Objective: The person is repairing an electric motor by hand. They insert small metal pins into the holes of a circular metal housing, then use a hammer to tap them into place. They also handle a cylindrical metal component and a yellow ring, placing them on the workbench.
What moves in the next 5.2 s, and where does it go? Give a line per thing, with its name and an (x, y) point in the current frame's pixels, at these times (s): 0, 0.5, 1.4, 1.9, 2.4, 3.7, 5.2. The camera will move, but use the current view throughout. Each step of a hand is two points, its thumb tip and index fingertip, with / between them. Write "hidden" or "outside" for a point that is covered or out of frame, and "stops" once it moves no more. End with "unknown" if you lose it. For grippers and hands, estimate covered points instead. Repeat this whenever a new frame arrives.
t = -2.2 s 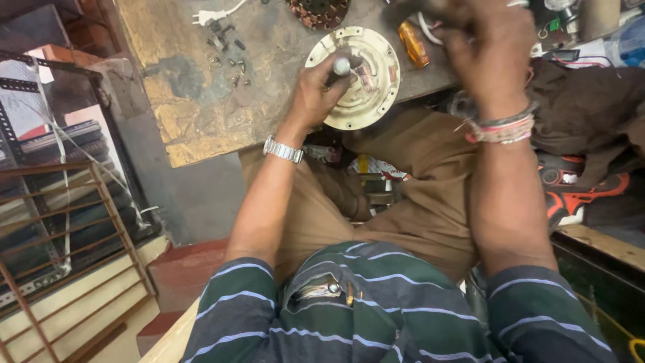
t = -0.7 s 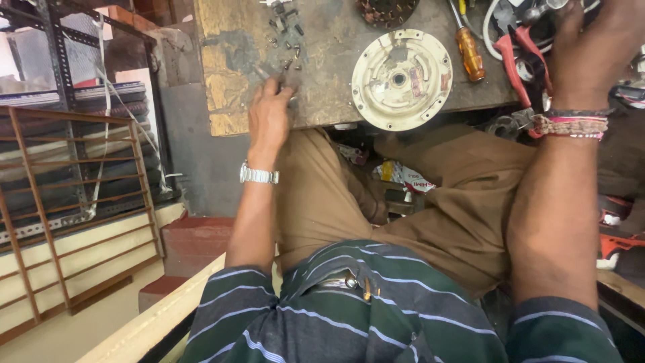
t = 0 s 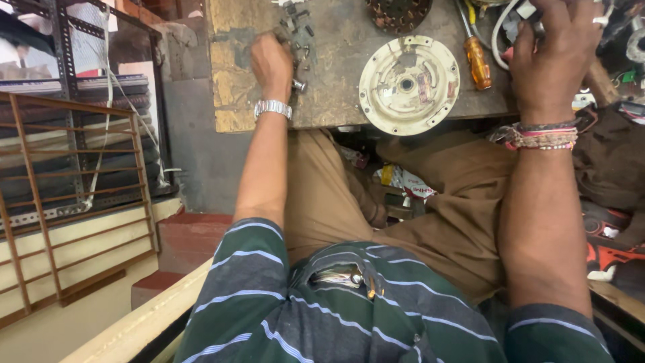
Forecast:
small metal pin: hidden hidden hidden (385, 40) (404, 47) hidden hidden
left hand: (284, 44)/(277, 41) (284, 45)/(281, 35) (308, 36)/(297, 29) (380, 38)/(381, 27) (394, 44)/(399, 37) (270, 36)/(275, 26) (391, 50)/(393, 48)
right hand: (531, 43)/(536, 16) (533, 42)/(530, 21) (524, 40)/(522, 18) (396, 62)/(400, 41) (410, 52)/(412, 43) (419, 62)/(419, 46) (409, 59)/(409, 44)

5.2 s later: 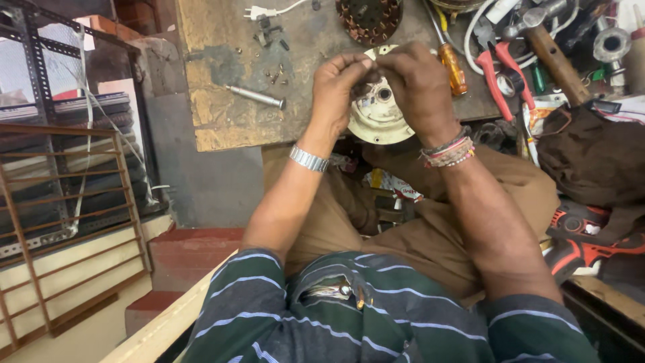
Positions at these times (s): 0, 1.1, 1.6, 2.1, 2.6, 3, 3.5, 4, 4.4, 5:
small metal pin: (375, 63) (384, 61) (382, 60) (357, 55) hidden hidden hidden hidden hidden hidden
small metal pin: hidden hidden hidden hidden hidden hidden hidden hidden (320, 48) (379, 59)
left hand: (365, 64)/(367, 62) (371, 67)/(376, 57) (371, 66)/(379, 61) (354, 61)/(357, 49) (243, 66)/(236, 51) (246, 62)/(242, 58) (249, 62)/(249, 55) (279, 63)/(277, 50) (321, 57)/(316, 49) (368, 61)/(373, 55)
right hand: (382, 73)/(381, 59) (386, 68)/(393, 59) (385, 67)/(391, 63) (380, 79)/(375, 53) (399, 74)/(390, 50) (403, 72)/(394, 51) (401, 74)/(393, 55) (395, 74)/(390, 56) (375, 83)/(370, 62) (391, 60)/(394, 55)

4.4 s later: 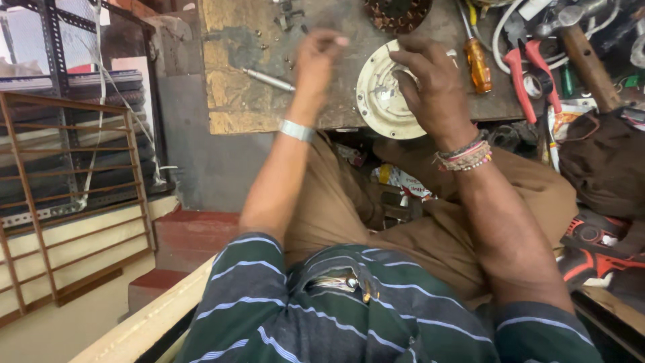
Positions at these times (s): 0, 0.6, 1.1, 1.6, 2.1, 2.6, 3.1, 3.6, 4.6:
small metal pin: (343, 39) (404, 53) (407, 63) (412, 71) (406, 78) (410, 91) (400, 68) stops
left hand: (343, 48)/(338, 40) (392, 54)/(398, 49) (399, 58)/(404, 57) (403, 74)/(409, 70) (402, 70)/(408, 70) (419, 104)/(421, 98) (405, 78)/(407, 81) (402, 73)/(411, 69) (403, 72)/(410, 60)
right hand: (399, 77)/(395, 55) (417, 54)/(421, 49) (409, 63)/(418, 60) (411, 73)/(426, 65) (406, 74)/(420, 68) (406, 81)/(418, 72) (413, 66)/(404, 60) (409, 73)/(405, 57) (409, 71)/(410, 60)

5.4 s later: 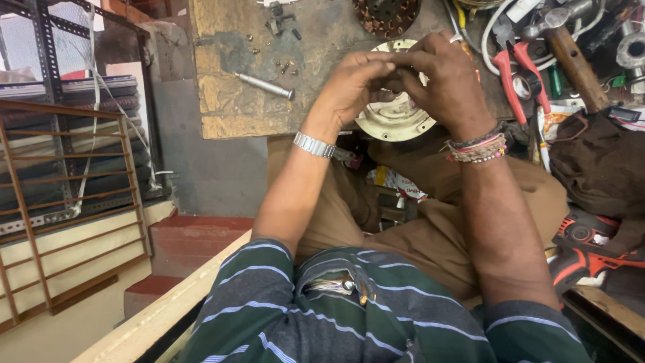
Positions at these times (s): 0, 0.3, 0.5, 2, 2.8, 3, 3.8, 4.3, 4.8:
left hand: (388, 66)/(401, 63) (388, 60)/(396, 64) (388, 58)/(397, 65) (258, 84)/(250, 88) (288, 104)/(281, 103) (332, 99)/(329, 102) (342, 79)/(339, 70) (301, 81)/(301, 72) (296, 79)/(286, 61)
right hand: (403, 73)/(398, 59) (405, 68)/(403, 58) (407, 69)/(404, 61) (420, 66)/(416, 48) (405, 83)/(400, 65) (388, 92)/(383, 69) unknown

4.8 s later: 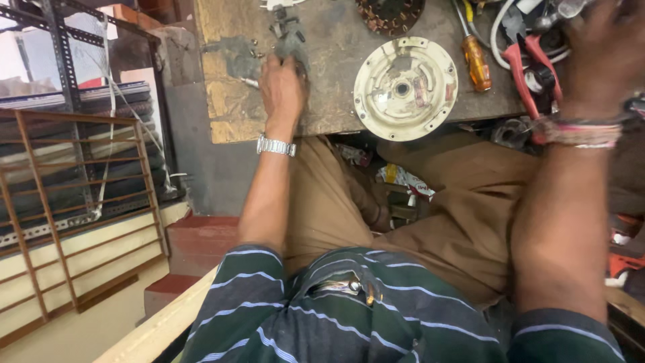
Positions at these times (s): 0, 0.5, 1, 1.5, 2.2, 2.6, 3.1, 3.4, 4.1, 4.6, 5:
small metal pin: hidden hidden hidden hidden hidden hidden hidden hidden hidden (387, 69) (398, 61)
left hand: (304, 78)/(293, 61) (289, 80)/(288, 66) (272, 60)/(265, 49) (285, 69)/(276, 62) (298, 80)/(299, 73) (268, 51)/(264, 39) (262, 42)/(259, 30) (263, 38)/(256, 31) (266, 46)/(265, 42) (385, 72)/(392, 70) (393, 67)/(392, 54)
right hand: (593, 15)/outside (483, 45)/(471, 34) (488, 43)/(478, 35) (489, 44)/(483, 37) (497, 45)/(485, 37) (496, 45)/(485, 40) (495, 45)/(481, 37) (495, 48)/(480, 38) (485, 49)/(474, 42) (401, 77)/(390, 66) (405, 60)/(408, 55)

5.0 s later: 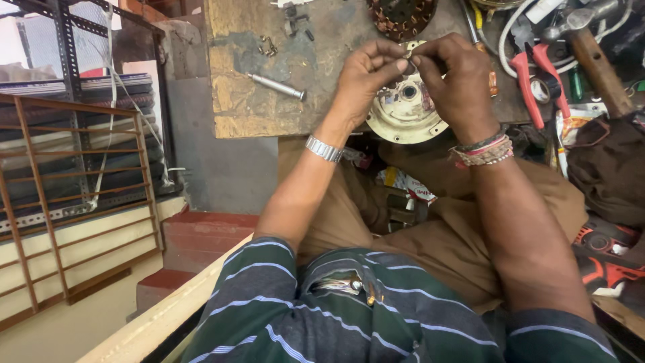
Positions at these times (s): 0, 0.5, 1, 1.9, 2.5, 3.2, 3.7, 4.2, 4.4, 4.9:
small metal pin: (409, 59) (417, 57) (416, 60) (420, 72) (418, 70) hidden hidden hidden hidden hidden
left hand: (403, 65)/(403, 53) (409, 64)/(411, 54) (408, 64)/(405, 51) (414, 71)/(422, 60) (411, 72)/(419, 64) (274, 16)/(274, 11) (263, 42)/(260, 34) (279, 54)/(278, 45) (278, 53)/(276, 46) (271, 47)/(265, 43)
right hand: (416, 58)/(420, 54) (424, 50)/(432, 48) (425, 61)/(427, 53) (423, 73)/(432, 61) (423, 74)/(430, 65) (432, 70)/(434, 47) (445, 67)/(442, 52) (446, 69)/(442, 57) stops

